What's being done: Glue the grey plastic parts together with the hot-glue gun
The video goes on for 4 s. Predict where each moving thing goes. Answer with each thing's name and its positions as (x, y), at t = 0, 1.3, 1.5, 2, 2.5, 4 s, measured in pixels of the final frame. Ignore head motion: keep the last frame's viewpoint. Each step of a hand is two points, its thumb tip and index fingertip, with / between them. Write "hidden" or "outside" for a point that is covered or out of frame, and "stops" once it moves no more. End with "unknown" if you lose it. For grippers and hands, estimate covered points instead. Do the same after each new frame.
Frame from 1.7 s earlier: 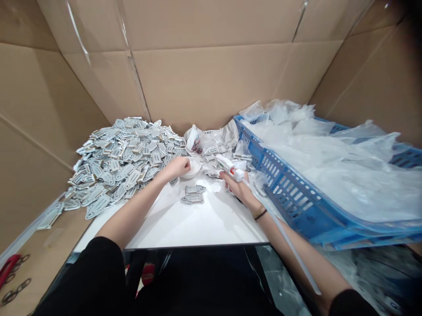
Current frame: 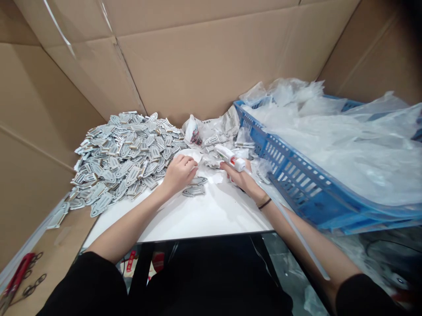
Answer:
white hot-glue gun: (230, 158) (231, 159) (230, 158) (230, 159) (230, 158) (218, 173)
grey pointed plastic part: (194, 191) (194, 191) (194, 191) (194, 191) (197, 191) (193, 170)
left hand: (197, 169)/(196, 168) (186, 160)/(191, 157) (196, 170)/(195, 170) (196, 189)/(193, 190) (202, 196)/(196, 193) (198, 170)/(194, 166)
right hand: (221, 163)/(230, 173) (221, 164)/(229, 174) (221, 164)/(229, 174) (221, 164)/(229, 174) (220, 164)/(228, 174) (213, 179)/(222, 184)

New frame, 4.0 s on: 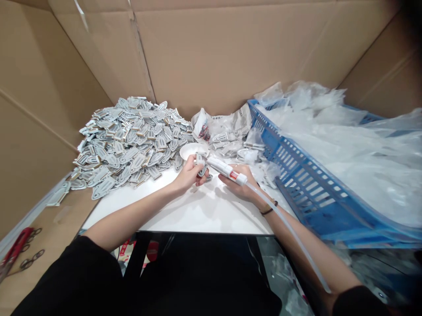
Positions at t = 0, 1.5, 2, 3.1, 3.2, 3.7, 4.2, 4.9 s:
white hot-glue gun: (226, 170) (229, 167) (233, 164) (226, 170) (226, 170) (227, 171) (229, 170) (231, 170)

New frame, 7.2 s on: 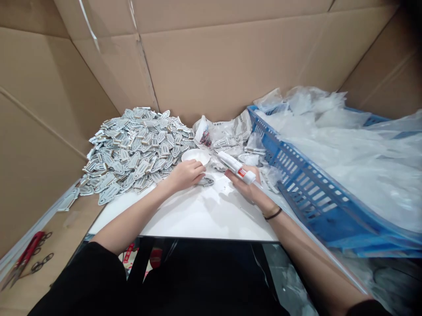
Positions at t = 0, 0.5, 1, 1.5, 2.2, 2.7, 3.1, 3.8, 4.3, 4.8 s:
white hot-glue gun: (235, 167) (234, 167) (235, 168) (235, 168) (234, 168) (229, 174) (228, 176) (228, 177) (230, 175) (234, 172)
grey pointed plastic part: (205, 182) (204, 182) (199, 168) (195, 167) (197, 166) (198, 166) (200, 166) (201, 166) (200, 167) (204, 171)
left hand: (205, 174)/(205, 174) (206, 186)/(206, 183) (204, 165)/(202, 168) (196, 162)/(202, 166) (204, 169)/(202, 166) (202, 168)/(198, 169) (208, 169)/(204, 169) (209, 169)/(204, 169) (207, 169)/(203, 169) (205, 177)/(207, 174)
right hand: (226, 171)/(237, 181) (225, 171)/(237, 181) (225, 172)/(231, 181) (224, 173)/(232, 181) (224, 174)/(231, 182) (221, 179)/(232, 186) (221, 181)/(232, 188) (222, 182)/(230, 189) (221, 180)/(232, 186) (223, 177)/(234, 185)

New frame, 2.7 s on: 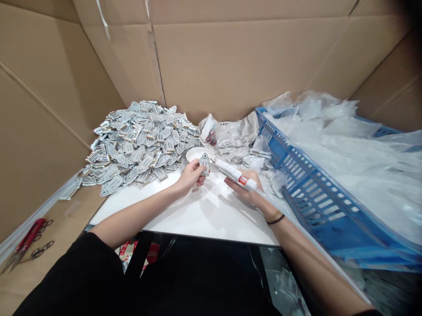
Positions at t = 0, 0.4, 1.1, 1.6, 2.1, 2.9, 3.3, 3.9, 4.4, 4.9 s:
white hot-glue gun: (235, 175) (233, 176) (233, 177) (236, 176) (240, 172) (243, 170) (243, 170) (232, 176) stops
left hand: (207, 167)/(204, 167) (215, 168)/(209, 168) (215, 168)/(209, 168) (214, 168)/(209, 168) (210, 176)/(212, 173) (204, 168)/(201, 169) (204, 165)/(201, 165) (210, 168)/(204, 166) stops

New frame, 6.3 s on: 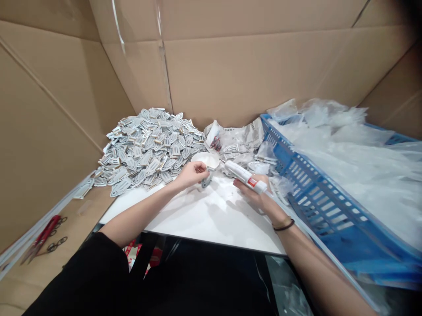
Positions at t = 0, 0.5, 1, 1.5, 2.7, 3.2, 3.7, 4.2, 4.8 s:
white hot-glue gun: (245, 177) (245, 177) (257, 168) (259, 164) (259, 165) (258, 166) (257, 166) (252, 167) (248, 167)
small clear plastic bag: hidden hidden hidden (236, 170) (226, 178) (219, 194) (216, 207) (212, 189) (206, 188)
left hand: (211, 176)/(207, 173) (159, 111)/(159, 108) (210, 149)/(210, 150) (231, 172)/(233, 171) (226, 170)/(220, 173) (213, 193)/(211, 190) (216, 191)/(212, 191) (213, 167)/(205, 171) (213, 162)/(207, 164)
right hand: (234, 181)/(249, 191) (236, 181)/(249, 190) (245, 170)/(251, 181) (250, 166)/(254, 177) (250, 167)/(255, 179) (249, 168)/(253, 180) (247, 168)/(251, 180) (245, 170)/(248, 180) (243, 171)/(244, 180)

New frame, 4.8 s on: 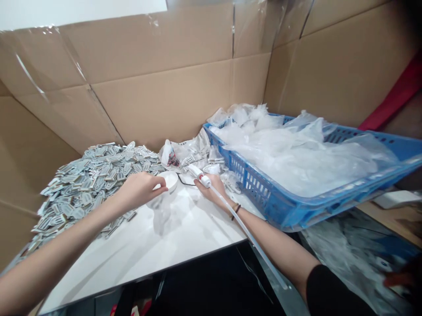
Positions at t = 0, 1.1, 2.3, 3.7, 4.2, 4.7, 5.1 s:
small clear plastic bag: (165, 212) (242, 143) hidden hidden hidden hidden hidden
grey pointed plastic part: hidden (188, 225) (188, 225) (180, 223) (180, 219) stops
left hand: (164, 185)/(160, 187) (248, 127)/(245, 126) (174, 228)/(179, 208) (189, 231)/(192, 210) (183, 215)/(185, 208) (187, 225)/(188, 206) (169, 183)/(169, 180)

